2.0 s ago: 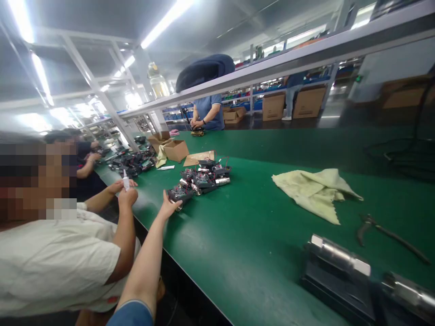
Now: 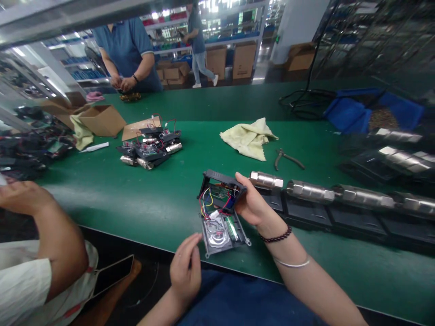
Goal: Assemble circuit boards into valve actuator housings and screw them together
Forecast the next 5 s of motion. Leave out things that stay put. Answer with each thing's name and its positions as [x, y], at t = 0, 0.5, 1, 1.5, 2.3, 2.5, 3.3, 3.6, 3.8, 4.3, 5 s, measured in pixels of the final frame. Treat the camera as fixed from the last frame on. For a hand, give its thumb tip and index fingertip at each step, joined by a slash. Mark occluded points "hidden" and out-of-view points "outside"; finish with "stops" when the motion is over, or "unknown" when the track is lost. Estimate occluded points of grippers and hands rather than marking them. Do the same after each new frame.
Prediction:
dark gray valve actuator with steel valve: [222, 214] [229, 212] [230, 212] [227, 208] [228, 206] [233, 207] [238, 220] [239, 222] [232, 222] [231, 232] [227, 246]
left hand: [195, 250]/[198, 237] [216, 210]/[218, 218] [231, 215]/[238, 209] [249, 223]/[239, 223] [236, 228]/[242, 220] [231, 222]/[221, 200] [238, 230]/[226, 210] [237, 231]/[233, 214] [236, 233]/[238, 221] [230, 246]/[205, 228] [221, 264]/[209, 230]
right hand: [232, 174]/[222, 181] [236, 176]/[224, 185] [237, 179]/[231, 187] [237, 180]/[229, 188] [241, 178]/[232, 187] [247, 180]/[233, 187] [257, 205]/[239, 202] [258, 207]/[239, 204] [243, 222]/[233, 210] [234, 252]/[232, 217] [234, 268]/[225, 229]

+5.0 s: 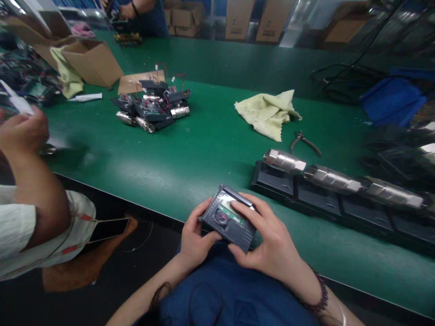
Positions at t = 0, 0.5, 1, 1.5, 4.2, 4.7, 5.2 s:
dark gray valve actuator with steel valve: [230, 219] [226, 228] [228, 232] [233, 232] hidden hidden outside
dark gray valve actuator with steel valve: [152, 117] [152, 117] [152, 117] [152, 117] [180, 163] [211, 237] [237, 209]
left hand: [222, 235]/[210, 202] [227, 243]/[209, 200] [206, 213]/[208, 198] [225, 255]/[218, 210] [179, 174]/[173, 170] [205, 217]/[206, 186] unknown
right hand: [234, 240]/[232, 204] [232, 247]/[227, 215] [231, 251]/[225, 220] [236, 260]/[231, 222] unknown

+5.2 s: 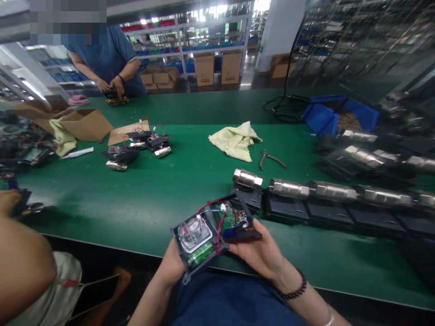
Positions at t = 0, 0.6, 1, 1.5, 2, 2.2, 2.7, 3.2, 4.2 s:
dark gray valve actuator with steel valve: [214, 234] [227, 227] [235, 223] [244, 220] [253, 218] [255, 220] [259, 218] [260, 213] [256, 211]
right hand: [249, 218]/[227, 220] [244, 195]/[227, 200] [240, 193]/[227, 197] [240, 195]/[225, 199] [242, 194]/[226, 201] [243, 196]/[230, 199] [244, 197]/[229, 201] [245, 198]/[230, 200] [261, 216]/[246, 199]

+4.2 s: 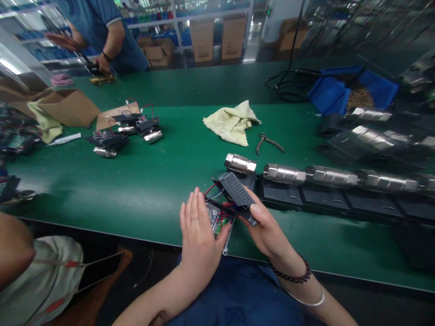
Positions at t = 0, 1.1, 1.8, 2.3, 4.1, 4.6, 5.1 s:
dark gray valve actuator with steel valve: [226, 208] [206, 226] [201, 235] [219, 244] hidden hidden hidden
dark gray valve actuator with steel valve: [150, 129] [150, 129] [150, 129] [150, 129] [150, 135] [169, 194] [188, 216]
left hand: [225, 218]/[205, 194] [210, 238]/[189, 214] [199, 230]/[203, 204] [208, 253]/[209, 223] [156, 142]/[154, 141] [166, 209]/[164, 203] [188, 215]/[186, 195]
right hand: [249, 204]/[236, 186] [219, 246]/[215, 209] [215, 261]/[204, 222] [230, 262]/[219, 231] unknown

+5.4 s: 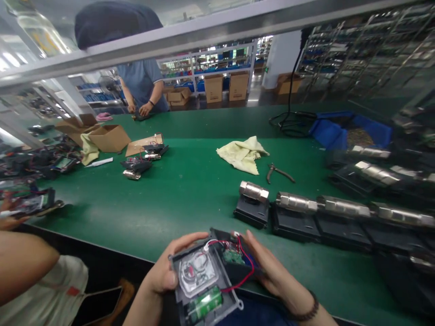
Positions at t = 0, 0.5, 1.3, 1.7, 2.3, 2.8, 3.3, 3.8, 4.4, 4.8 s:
dark gray valve actuator with steel valve: [213, 274] [230, 257] [245, 226] [253, 227] [260, 224] [259, 224] [253, 221] [246, 229] [229, 240] [222, 256]
left hand: [175, 285]/[209, 235] [190, 297]/[207, 230] [238, 237]/[244, 238] [234, 229]/[252, 220] [243, 246]/[258, 242] [247, 239]/[246, 242] [247, 250]/[250, 244] [241, 248]/[240, 232] [239, 259]/[227, 243] [223, 276]/[207, 243]
right hand: [244, 231]/[229, 239] [276, 218]/[245, 224] [253, 198]/[241, 202] [259, 201]/[247, 203] [262, 202]/[247, 202] [263, 202]/[249, 204] [266, 207]/[250, 206] unknown

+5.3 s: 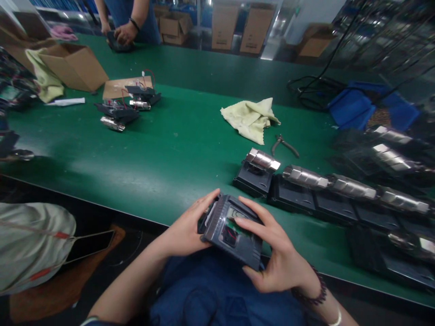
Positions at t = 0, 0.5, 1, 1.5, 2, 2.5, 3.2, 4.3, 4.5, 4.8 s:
left hand: [223, 240]/[220, 192] [236, 236]/[234, 189] [234, 217]/[237, 191] [226, 244]/[218, 189] [237, 246]/[234, 185] [228, 243]/[229, 183] [220, 253]/[217, 192] [221, 252]/[214, 196] [219, 227]/[218, 209] [221, 237]/[219, 219]
right hand: [246, 261]/[235, 222] [249, 263]/[242, 226] [245, 265]/[241, 229] [248, 262]/[246, 226] [248, 266]/[254, 229] [246, 266]/[250, 230] [239, 249]/[226, 215] [241, 245]/[224, 214] [243, 254]/[220, 227] [240, 250]/[238, 205]

